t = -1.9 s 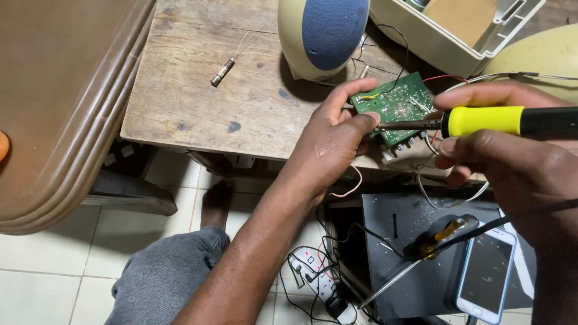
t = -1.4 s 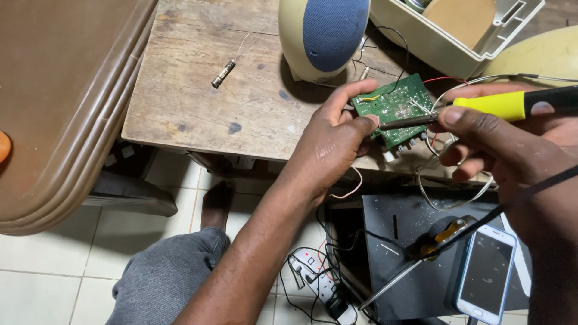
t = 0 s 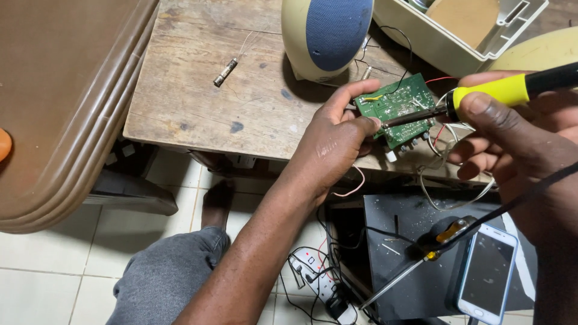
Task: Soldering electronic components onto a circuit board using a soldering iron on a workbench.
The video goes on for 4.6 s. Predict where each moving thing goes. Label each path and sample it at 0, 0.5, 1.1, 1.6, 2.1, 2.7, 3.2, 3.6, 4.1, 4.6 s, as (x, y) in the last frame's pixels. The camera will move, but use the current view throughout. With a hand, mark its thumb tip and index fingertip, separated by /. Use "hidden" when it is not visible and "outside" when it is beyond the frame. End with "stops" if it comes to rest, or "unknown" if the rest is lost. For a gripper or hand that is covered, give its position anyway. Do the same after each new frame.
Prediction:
yellow and black soldering iron: (480, 97) (488, 101) (481, 105) (495, 102) (498, 103) (486, 111) (478, 110) (481, 109) stops
left hand: (374, 123)/(382, 83) (371, 120)/(384, 84) (370, 118)/(383, 82) (372, 113)/(384, 84) (377, 111)/(384, 84) (370, 116)/(384, 82) stops
right hand: (470, 103)/(464, 88) (479, 115)/(469, 89) (486, 96)/(477, 99) (508, 78)/(489, 101) (513, 78)/(491, 99) (488, 94)/(474, 107) (475, 95)/(467, 105) (479, 98)/(474, 102) (481, 98)/(473, 101) (483, 99)/(473, 106)

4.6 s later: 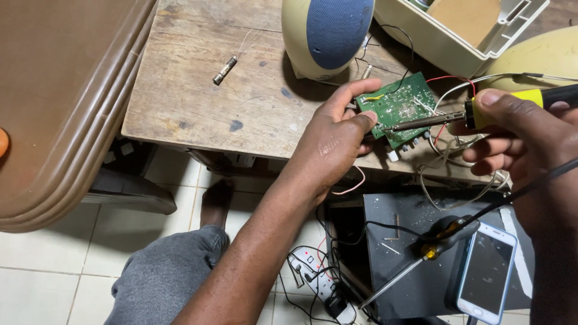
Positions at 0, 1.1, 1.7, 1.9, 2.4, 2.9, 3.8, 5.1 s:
yellow and black soldering iron: (485, 111) (483, 111) (486, 105) (483, 97) (501, 99) (498, 101) (504, 99) (498, 100)
right hand: (485, 98)/(474, 106) (481, 99)/(471, 108) (471, 125)/(467, 91) (460, 104)/(469, 83) (452, 84)/(463, 91) (442, 89)/(460, 103) (457, 87)/(457, 95) (450, 98)/(457, 94)

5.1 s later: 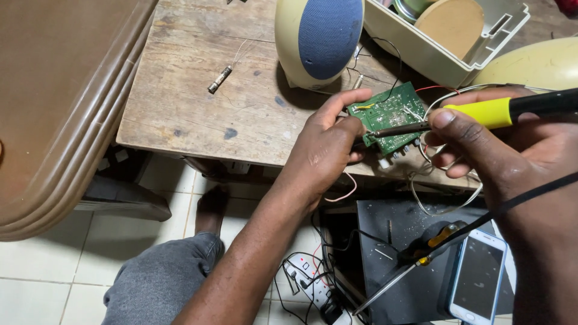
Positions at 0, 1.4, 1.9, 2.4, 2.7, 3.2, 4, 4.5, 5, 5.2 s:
yellow and black soldering iron: (483, 113) (467, 148) (469, 153) (480, 166) (465, 165) (453, 174) (468, 170) (463, 168) (468, 168) (474, 169)
left hand: (357, 128)/(378, 95) (364, 142)/(376, 94) (362, 141)/(376, 90) (361, 140)/(370, 90) (361, 139)/(373, 91) (360, 139)/(372, 88) (365, 139)/(374, 88) (364, 132)/(377, 92) stops
right hand: (437, 110)/(445, 106) (456, 132)/(459, 139) (459, 128)/(449, 135) (430, 143)/(442, 151) (454, 139)/(454, 150) (439, 150)/(439, 162) (460, 140)/(466, 153) (457, 140)/(463, 155) (460, 138)/(464, 147) (464, 140)/(474, 155)

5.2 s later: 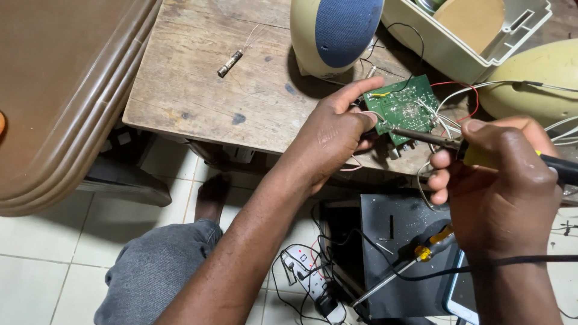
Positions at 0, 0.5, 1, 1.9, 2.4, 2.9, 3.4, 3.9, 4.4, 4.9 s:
yellow and black soldering iron: (480, 156) (479, 152) (475, 150) (481, 151) (472, 156) (470, 154) (470, 154) (483, 169) (465, 158) (462, 153)
right hand: (472, 127)/(481, 142) (470, 123)/(481, 140) (465, 123)/(473, 137) (476, 129)/(477, 144) (464, 125)/(473, 143) (462, 125)/(471, 144) (461, 124)/(472, 144) (443, 131)/(452, 144) (461, 131)/(471, 144) (456, 122)/(463, 135)

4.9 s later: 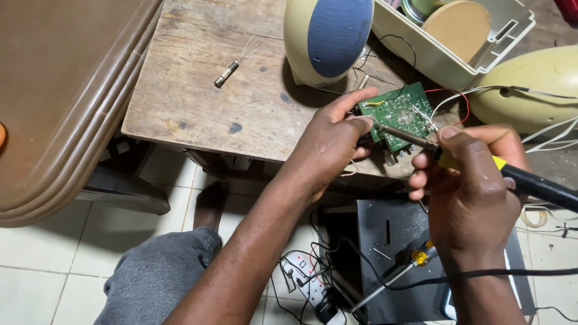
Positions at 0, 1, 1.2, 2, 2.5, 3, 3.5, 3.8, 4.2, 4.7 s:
yellow and black soldering iron: (456, 162) (472, 162) (474, 163) (472, 163) (473, 161) (476, 160) (474, 160) stops
thin pinkish-white wire: (355, 170) (355, 171) (355, 171) (356, 171) (356, 171) (356, 172) (356, 172) (363, 120) stops
left hand: (368, 121)/(380, 87) (370, 122)/(382, 91) (371, 121)/(383, 90) (369, 123)/(383, 92) (368, 123)/(381, 91) (370, 124)/(383, 91) (376, 129)/(384, 92) (401, 137)/(382, 91) stops
right hand: (450, 132)/(456, 144) (463, 136)/(465, 149) (465, 138)/(465, 149) (464, 138)/(463, 146) (464, 137)/(464, 150) (466, 136)/(465, 151) (464, 135)/(460, 147) stops

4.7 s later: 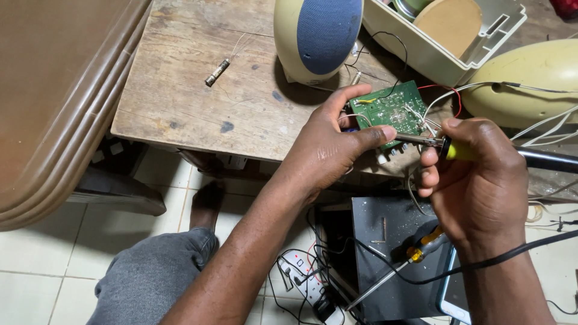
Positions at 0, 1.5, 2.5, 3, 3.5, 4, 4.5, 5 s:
yellow and black soldering iron: (463, 151) (465, 136) (477, 133) (468, 135) (464, 139) (458, 139) stops
left hand: (393, 132)/(375, 86) (383, 146)/(375, 87) (375, 148)/(377, 90) stops
right hand: (453, 127)/(449, 139) (457, 114)/(459, 120) (478, 101)/(478, 118) (467, 103)/(464, 117) (460, 114)/(448, 125) (453, 115)/(444, 125) stops

